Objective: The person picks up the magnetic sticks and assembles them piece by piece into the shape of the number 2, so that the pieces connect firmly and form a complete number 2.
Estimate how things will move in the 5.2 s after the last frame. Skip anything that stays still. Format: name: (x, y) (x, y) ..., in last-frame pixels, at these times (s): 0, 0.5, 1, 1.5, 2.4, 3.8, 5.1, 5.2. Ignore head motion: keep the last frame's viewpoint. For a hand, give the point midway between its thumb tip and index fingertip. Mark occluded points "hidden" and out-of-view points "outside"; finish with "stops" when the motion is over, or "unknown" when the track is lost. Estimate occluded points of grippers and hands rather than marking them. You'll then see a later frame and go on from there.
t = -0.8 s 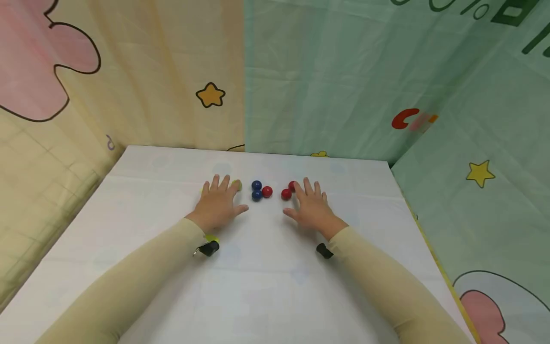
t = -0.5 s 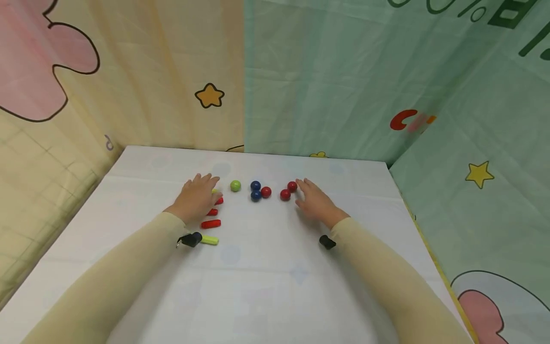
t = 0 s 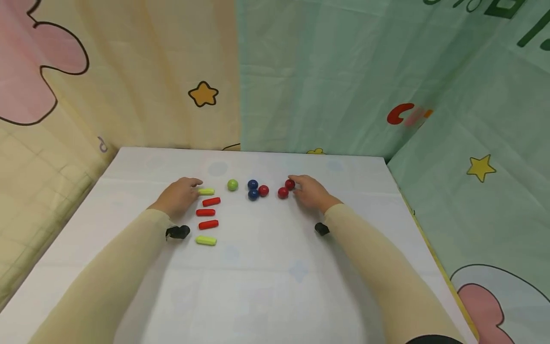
yellow-green magnetic stick: (205, 192) (206, 191) (205, 190) (209, 188) (248, 197) (280, 199) stops
red magnetic ball: (290, 184) (291, 185) (297, 190) (301, 197) (300, 199) stops
left hand: (197, 190) (199, 193) (198, 192) (202, 191) (241, 199) (274, 201) stops
right hand: (289, 184) (289, 185) (295, 190) (296, 198) (297, 201) (293, 203) stops

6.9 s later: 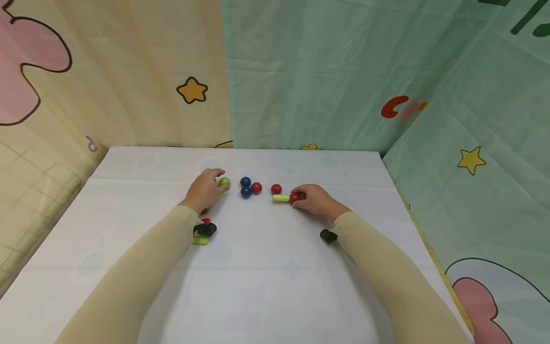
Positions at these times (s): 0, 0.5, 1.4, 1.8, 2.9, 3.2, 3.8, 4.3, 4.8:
green magnetic ball: (224, 183) (224, 182) (224, 183) (224, 183) (244, 202) (248, 204) (253, 204) (259, 203) (259, 203)
left hand: (223, 180) (224, 182) (223, 183) (223, 183) (243, 204) (247, 206) (252, 205) (258, 204) (259, 204)

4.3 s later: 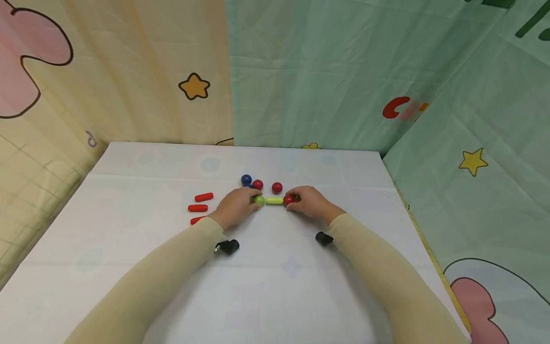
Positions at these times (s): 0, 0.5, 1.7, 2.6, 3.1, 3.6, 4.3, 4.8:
left hand: (258, 202) (260, 201) (260, 202) (256, 201) (213, 192) (199, 198) stops

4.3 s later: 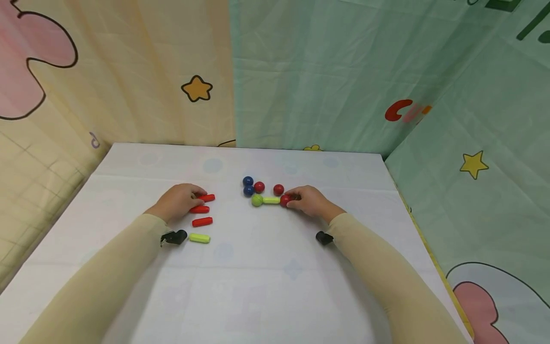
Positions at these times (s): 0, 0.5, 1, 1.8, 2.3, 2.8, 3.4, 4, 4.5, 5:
red magnetic stick: (206, 198) (208, 197) (223, 199) (257, 208) (270, 211) (276, 211) (280, 209) stops
left hand: (201, 201) (204, 200) (220, 203) (255, 211) (267, 214) (275, 215) (277, 215) (277, 215) (281, 215) (282, 215)

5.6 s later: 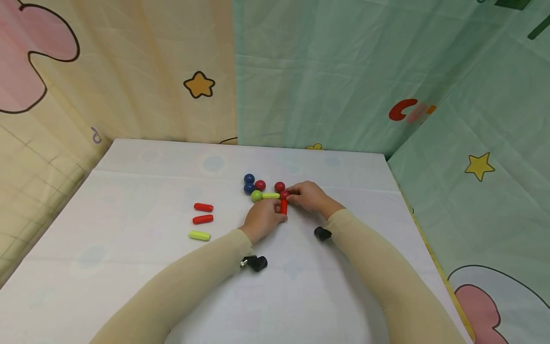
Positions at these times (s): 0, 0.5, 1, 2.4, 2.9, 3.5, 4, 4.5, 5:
left hand: (283, 212) (283, 212) (282, 210) (243, 201) (212, 194) (213, 192) (227, 187) (242, 187) (245, 188)

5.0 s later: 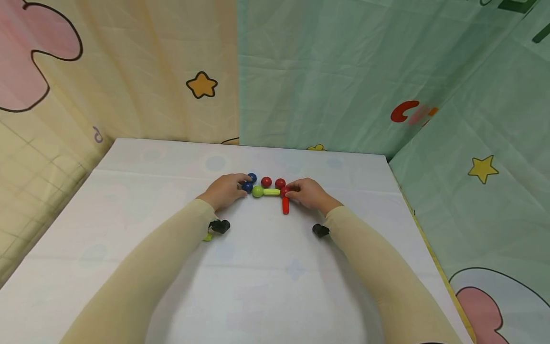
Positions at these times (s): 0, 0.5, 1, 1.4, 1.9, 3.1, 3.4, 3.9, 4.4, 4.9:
blue magnetic ball: (247, 186) (246, 187) (241, 192) (243, 203) (258, 212) (280, 217) stops
left hand: (247, 188) (246, 189) (241, 193) (243, 205) (259, 215) (280, 219) (282, 219) (283, 219) (283, 220) (248, 202)

